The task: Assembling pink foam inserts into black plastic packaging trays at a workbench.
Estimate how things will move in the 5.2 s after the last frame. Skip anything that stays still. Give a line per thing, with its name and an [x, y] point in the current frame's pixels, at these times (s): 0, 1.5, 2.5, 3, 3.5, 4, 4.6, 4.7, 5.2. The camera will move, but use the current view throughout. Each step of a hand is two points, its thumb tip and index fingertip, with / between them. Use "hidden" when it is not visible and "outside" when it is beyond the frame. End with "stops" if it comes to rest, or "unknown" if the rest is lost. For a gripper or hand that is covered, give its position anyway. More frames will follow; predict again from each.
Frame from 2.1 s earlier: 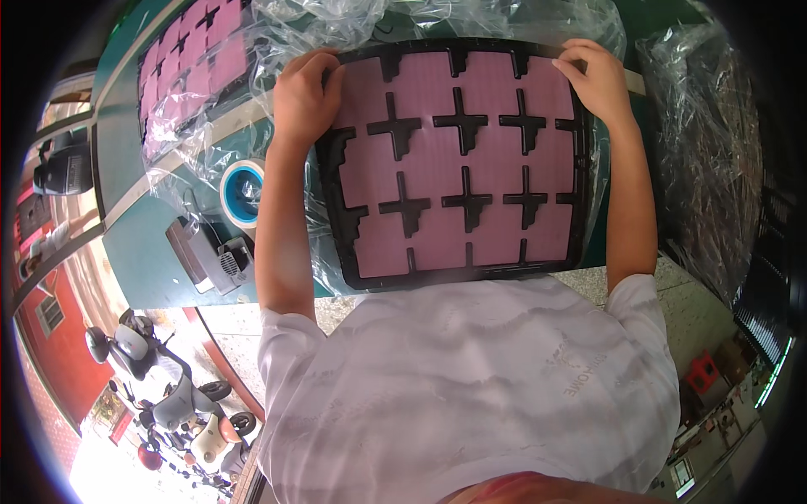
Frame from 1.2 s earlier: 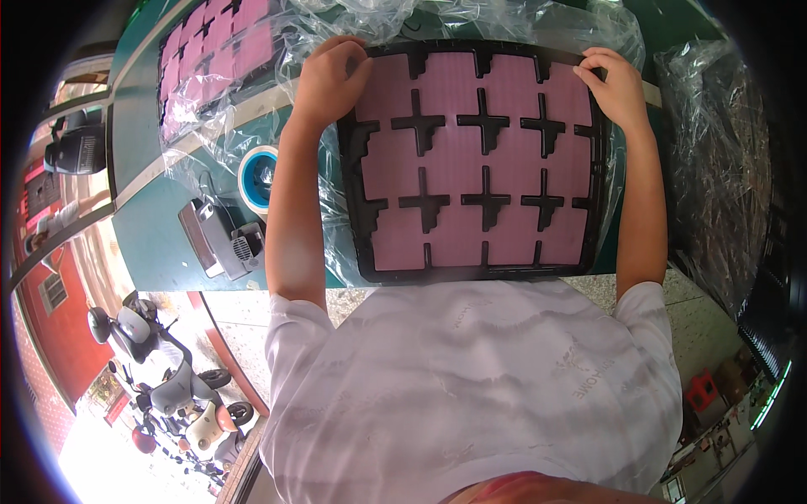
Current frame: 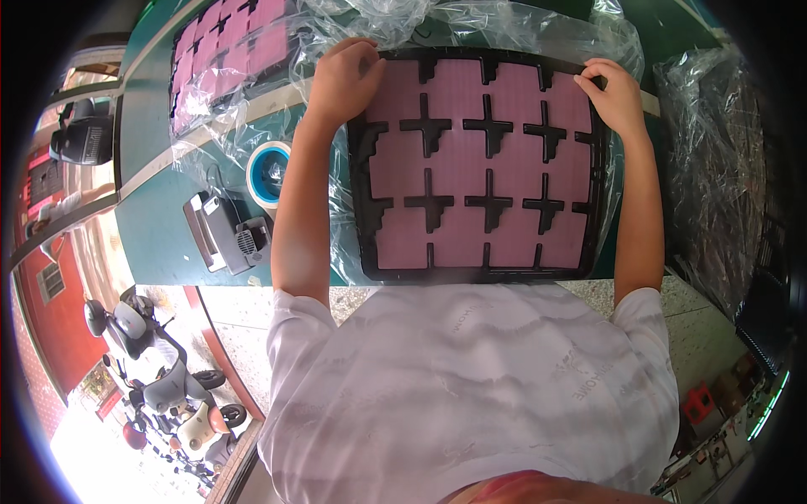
pink foam insert sheet with cross-shaped cutouts: [489, 164] [457, 168] [456, 164] [459, 162] [457, 160] stops
left hand: [380, 59]/[373, 57] [378, 264]/[368, 261] [390, 246]/[390, 239] [393, 245]/[386, 234] [384, 246]/[371, 222] [384, 245]/[372, 224] [384, 244]/[372, 221] [384, 244]/[372, 221] [393, 245]/[386, 225]
right hand: [578, 75]/[587, 73] [423, 253]/[412, 249] [413, 245]/[408, 236] [415, 239]/[410, 236] [408, 236]/[402, 231] [405, 231]/[403, 225] [407, 226]/[404, 223] [406, 225]/[404, 222] [405, 233]/[400, 229]

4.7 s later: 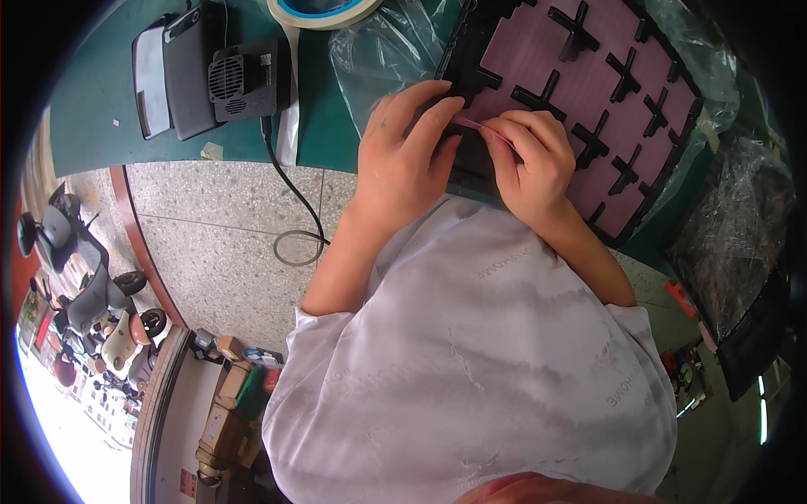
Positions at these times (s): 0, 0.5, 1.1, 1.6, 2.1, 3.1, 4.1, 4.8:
pink foam insert sheet with cross-shaped cutouts: [595, 88] [600, 90] [628, 121] [639, 133] [652, 140] [612, 108] [636, 113] [582, 106]
left hand: [446, 137]/[459, 101] [459, 144]/[479, 115] [514, 129]/[537, 129] [631, 82]/[646, 85] [576, 71]/[605, 72] [443, 161]/[460, 156] [421, 116]/[445, 49] [468, 98]/[453, 47]
right hand: [488, 125]/[492, 121] [486, 135]/[490, 128] [586, 225]/[629, 215] [622, 214]/[630, 208] [645, 228]/[655, 229] [627, 255]/[632, 248] [673, 241]/[672, 217] [679, 123]/[689, 115]

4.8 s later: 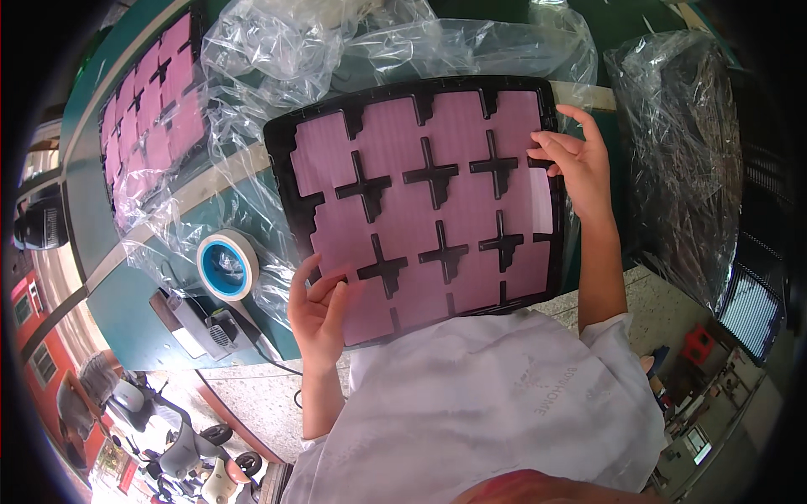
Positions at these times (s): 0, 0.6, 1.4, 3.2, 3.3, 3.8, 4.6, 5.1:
pink foam insert sheet with cross-shaped cutouts: [438, 214] [448, 214] [438, 230] [398, 204] stops
left hand: [341, 288]/[317, 254] [362, 313]/[359, 297] [345, 285]/[319, 240] [321, 188]/[294, 176] [321, 188]/[297, 177] [321, 187]/[310, 182] stops
right hand: [541, 136]/[554, 109] [554, 197]/[573, 173] [436, 302]/[421, 301] [337, 129]/[356, 119] stops

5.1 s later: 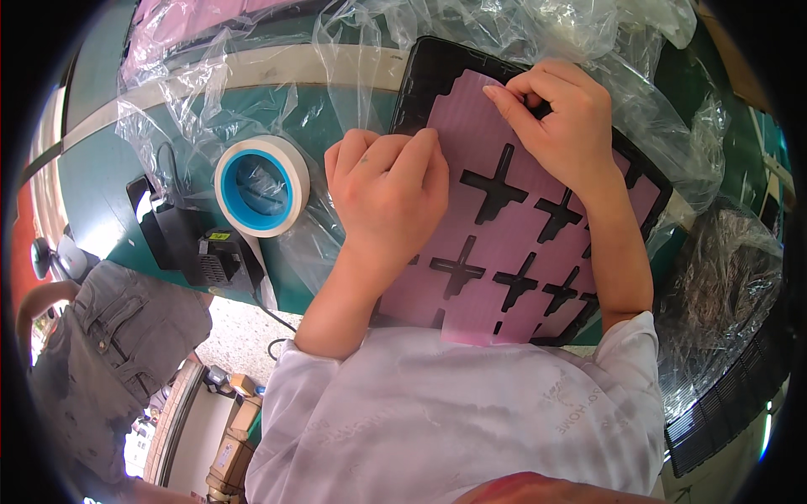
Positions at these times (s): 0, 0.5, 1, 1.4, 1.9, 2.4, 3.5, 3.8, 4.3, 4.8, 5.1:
pink foam insert sheet with cross-shaped cutouts: [520, 226] [520, 226] [520, 226] [519, 226] [519, 226] [518, 227] [510, 214] [508, 198] [501, 198] [501, 198] [501, 208]
left hand: [426, 147]/[432, 139] [426, 148]/[431, 140] [427, 148]/[432, 142] [425, 145]/[434, 135] [426, 144]/[434, 136] [426, 144]/[434, 136] [427, 140]/[442, 119] [427, 131]/[442, 108] [452, 150]/[445, 103] [483, 168]/[455, 84] unknown

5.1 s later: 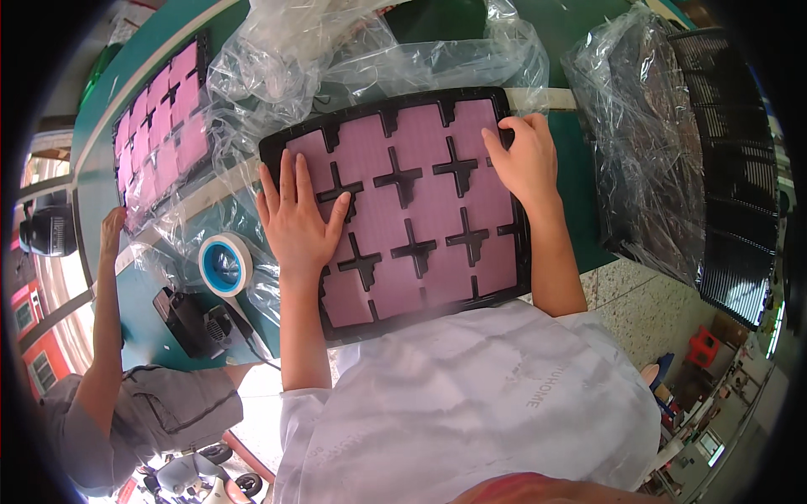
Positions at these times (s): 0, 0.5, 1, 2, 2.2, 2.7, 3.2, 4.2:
pink foam insert sheet with cross-shaped cutouts: [407, 213] [409, 216] [404, 221] [404, 206] [402, 218] [396, 183] [369, 184] [391, 190]
right hand: [486, 132]/[503, 125] [482, 127]/[496, 132] [488, 126]/[496, 127] [498, 103]/[493, 113] [500, 86]/[494, 97] [524, 47]/[508, 43] [507, 53]/[473, 58] [490, 243]/[489, 219]

